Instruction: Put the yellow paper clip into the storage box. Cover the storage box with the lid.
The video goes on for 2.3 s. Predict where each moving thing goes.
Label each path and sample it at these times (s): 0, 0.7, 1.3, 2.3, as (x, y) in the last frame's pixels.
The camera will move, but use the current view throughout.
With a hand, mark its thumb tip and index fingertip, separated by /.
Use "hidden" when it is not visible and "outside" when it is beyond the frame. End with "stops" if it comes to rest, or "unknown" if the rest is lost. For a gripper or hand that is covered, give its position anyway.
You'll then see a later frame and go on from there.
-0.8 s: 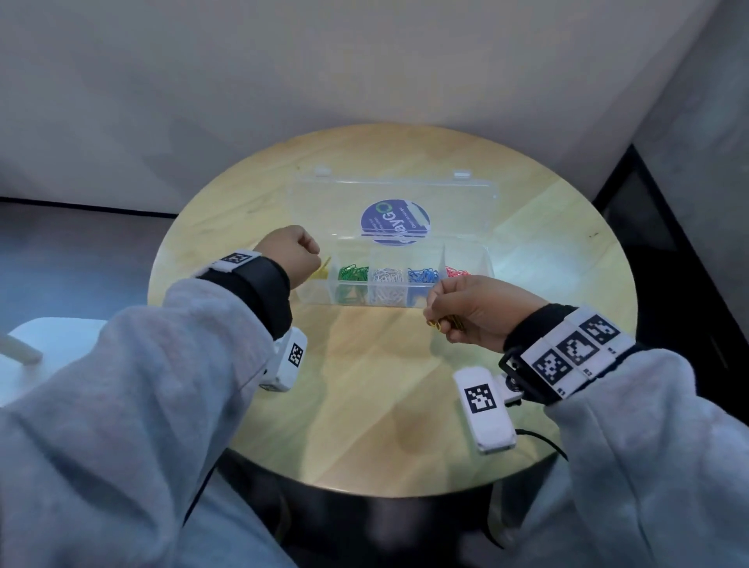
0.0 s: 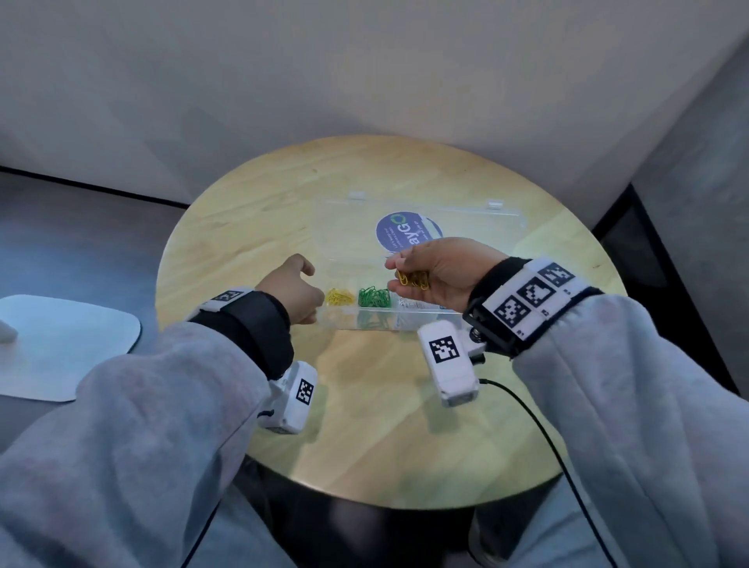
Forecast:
clear plastic storage box lid: (419, 232) (418, 241) (416, 272) (414, 292)
left hand: (317, 297)/(316, 275) (312, 266)/(304, 245) (380, 261)/(368, 261) (365, 318)/(365, 289)
right hand: (395, 263)/(389, 266) (393, 229)/(371, 216) (475, 296)/(472, 273) (482, 327)/(462, 290)

